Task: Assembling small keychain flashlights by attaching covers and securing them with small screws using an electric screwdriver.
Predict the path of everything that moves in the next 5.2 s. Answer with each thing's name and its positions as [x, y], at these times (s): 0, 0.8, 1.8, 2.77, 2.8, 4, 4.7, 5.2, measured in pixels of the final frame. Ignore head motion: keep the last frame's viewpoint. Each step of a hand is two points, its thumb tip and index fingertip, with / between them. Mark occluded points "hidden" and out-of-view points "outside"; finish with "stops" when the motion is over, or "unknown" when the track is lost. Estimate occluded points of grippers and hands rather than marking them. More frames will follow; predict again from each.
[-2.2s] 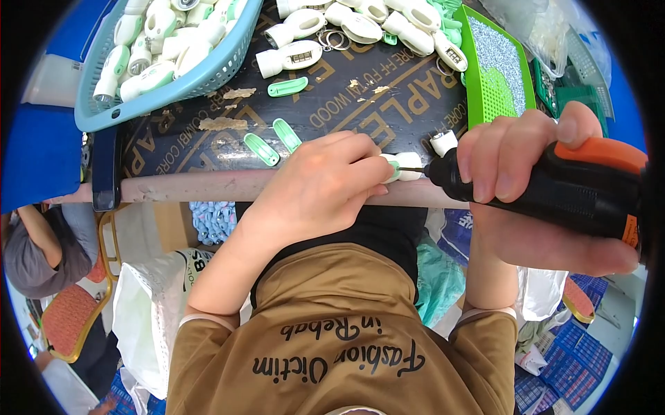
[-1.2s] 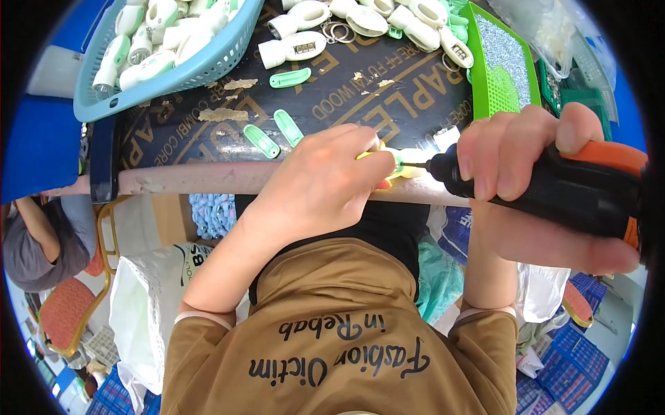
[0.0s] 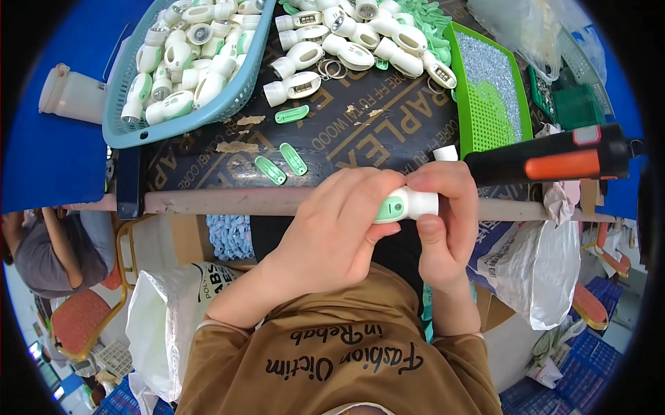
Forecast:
white keychain flashlight: [400, 204] [397, 206] [394, 224] hidden hidden hidden hidden hidden
white keychain flashlight: [447, 157] [447, 157] [447, 157] [447, 157] [447, 157] [394, 172] [371, 268] [373, 189]
mint green battery cover: [292, 114] [292, 114] [292, 114] [292, 114] [292, 114] [292, 114] [285, 117] [395, 142]
left hand: [387, 225]/[400, 175] [369, 185]/[408, 207] [391, 244]/[411, 211] [186, 8]/outside [194, 3]/outside [388, 199]/[387, 155] [355, 298]/[373, 248] [360, 211]/[362, 172]
right hand: [420, 213]/[417, 182] [437, 193]/[387, 176] [433, 249]/[409, 120] [411, 198]/[413, 189] [411, 197]/[414, 188] [426, 203]/[413, 155] [315, 137]/[295, 124] [405, 137]/[398, 127]

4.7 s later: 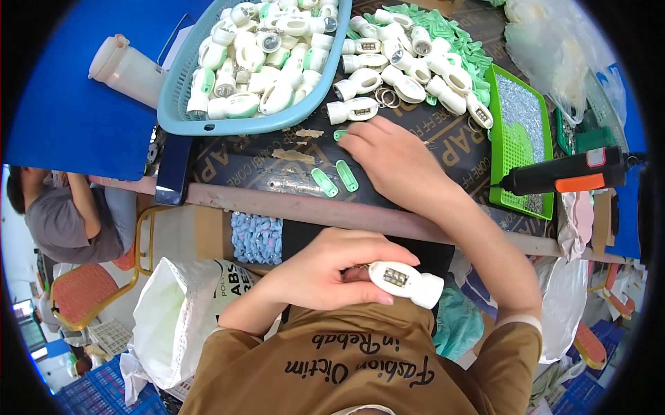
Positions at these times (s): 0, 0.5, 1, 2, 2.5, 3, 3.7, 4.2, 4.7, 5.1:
black and orange electric screwdriver: [563, 174] [563, 174] [563, 174] [563, 174] [563, 174] [563, 174] [563, 174] [572, 177] [602, 225] [590, 210]
white keychain flashlight: [405, 282] [411, 212] [426, 206] [426, 210] [421, 209] stops
mint green battery cover: [342, 135] [438, 172] [469, 226] [409, 184] [413, 204] [416, 204] [420, 206] stops
left hand: [388, 307]/[410, 264] [399, 230]/[406, 196] [414, 221]/[419, 189] [407, 222]/[418, 199] [409, 219]/[420, 194] [408, 219]/[419, 194] [408, 227]/[415, 212] [406, 227]/[412, 214] stops
right hand: [365, 158]/[349, 143] [445, 169]/[440, 159] [473, 236]/[478, 218] [433, 191]/[419, 172] [440, 219]/[427, 202] [437, 220]/[424, 204] [451, 215]/[465, 188] [563, 204]/[573, 143] [617, 228]/[620, 190] [595, 212]/[589, 173]

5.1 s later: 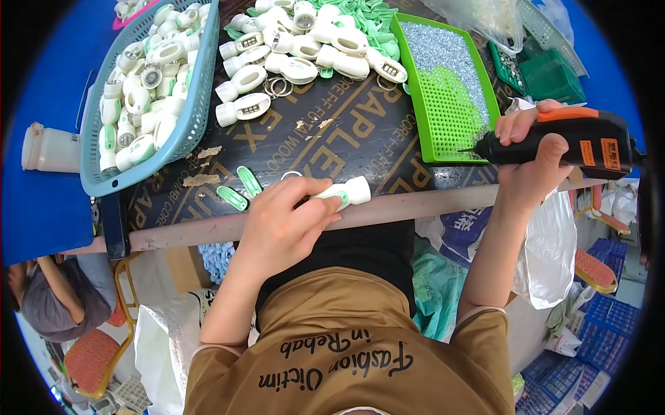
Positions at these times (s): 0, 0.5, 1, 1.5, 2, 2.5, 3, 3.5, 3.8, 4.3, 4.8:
black and orange electric screwdriver: [553, 141] [547, 136] [546, 136] [547, 137] [557, 171] [523, 188] [539, 208] [547, 248] [541, 250] [505, 203] [485, 185]
right hand: [559, 144]/[540, 97] [548, 136]/[538, 98] [551, 125]/[536, 94] [582, 150]/[537, 98] [636, 223]/[587, 120] [630, 273]/[566, 137] [620, 303]/[588, 179] [598, 354]/[589, 239] [589, 359]/[587, 243] [586, 325]/[554, 170] [580, 310]/[523, 135]

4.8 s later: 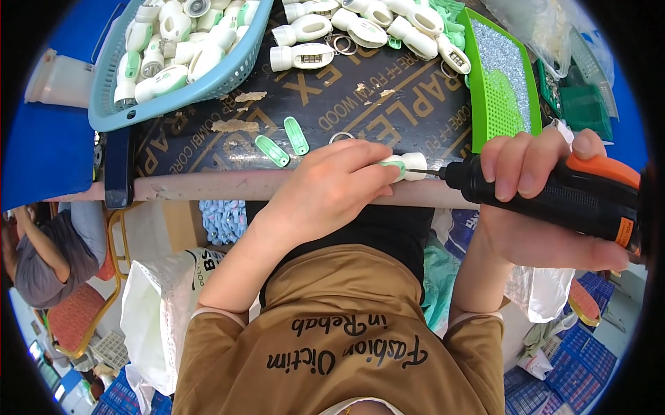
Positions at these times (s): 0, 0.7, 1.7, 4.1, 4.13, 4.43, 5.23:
black and orange electric screwdriver: [549, 193] [546, 194] [538, 185] [551, 218] [552, 218] [562, 238] [566, 255]
white keychain flashlight: [398, 167] [398, 168] hidden [402, 167] [402, 167] [405, 167] [413, 165]
right hand: [601, 318]/[598, 163] [603, 323]/[601, 158] [609, 322]/[604, 150] unknown

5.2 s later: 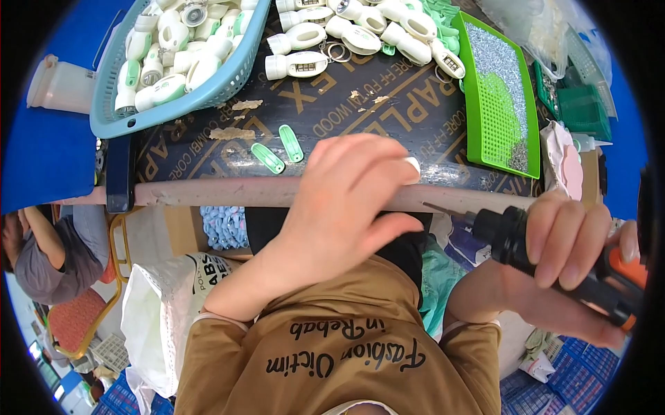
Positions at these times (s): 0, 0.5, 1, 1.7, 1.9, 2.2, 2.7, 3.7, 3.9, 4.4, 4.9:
black and orange electric screwdriver: [559, 259] hidden hidden hidden hidden [522, 198] [523, 193] [560, 130] stops
white keychain flashlight: [408, 170] [392, 173] [394, 173] [394, 173] [393, 172] [396, 174] [393, 174] [422, 203] [415, 208] [409, 219] [395, 205]
mint green battery cover: [389, 176] [386, 174] [388, 174] [390, 173] [390, 172] [392, 173] [389, 171] [408, 208] hidden hidden hidden
left hand: [403, 215]/[406, 180] [382, 195]/[385, 179] [383, 194]/[388, 179] [381, 192]/[387, 178] [378, 192]/[386, 178] [383, 191]/[387, 179] [383, 189]/[386, 180] [407, 207]/[424, 187] [404, 224]/[422, 197] [402, 242]/[423, 201] [388, 232]/[407, 190]

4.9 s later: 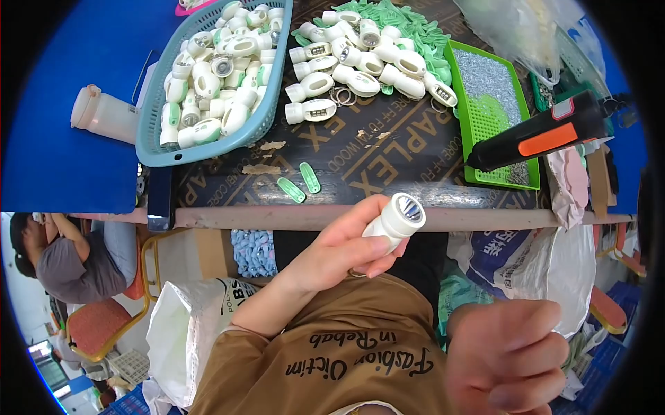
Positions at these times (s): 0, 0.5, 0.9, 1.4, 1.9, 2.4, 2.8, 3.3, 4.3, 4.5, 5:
white keychain flashlight: [393, 223] [384, 223] [375, 214] hidden hidden hidden hidden hidden hidden hidden hidden
white keychain flashlight: [311, 111] [311, 111] [311, 111] [311, 111] [314, 110] [190, 188] [230, 172] [383, 196] [372, 204] stops
mint green battery cover: [310, 177] [310, 177] [310, 177] [310, 177] [310, 177] [310, 177] [326, 187] [445, 204] [367, 203] stops
left hand: [384, 244]/[406, 211] [371, 242]/[402, 212] [368, 235]/[390, 199] [177, 65]/[150, 43] [342, 209]/[341, 184] [188, 207]/[181, 172] [239, 199]/[219, 154] [382, 210]/[386, 178] [378, 215]/[373, 193] stops

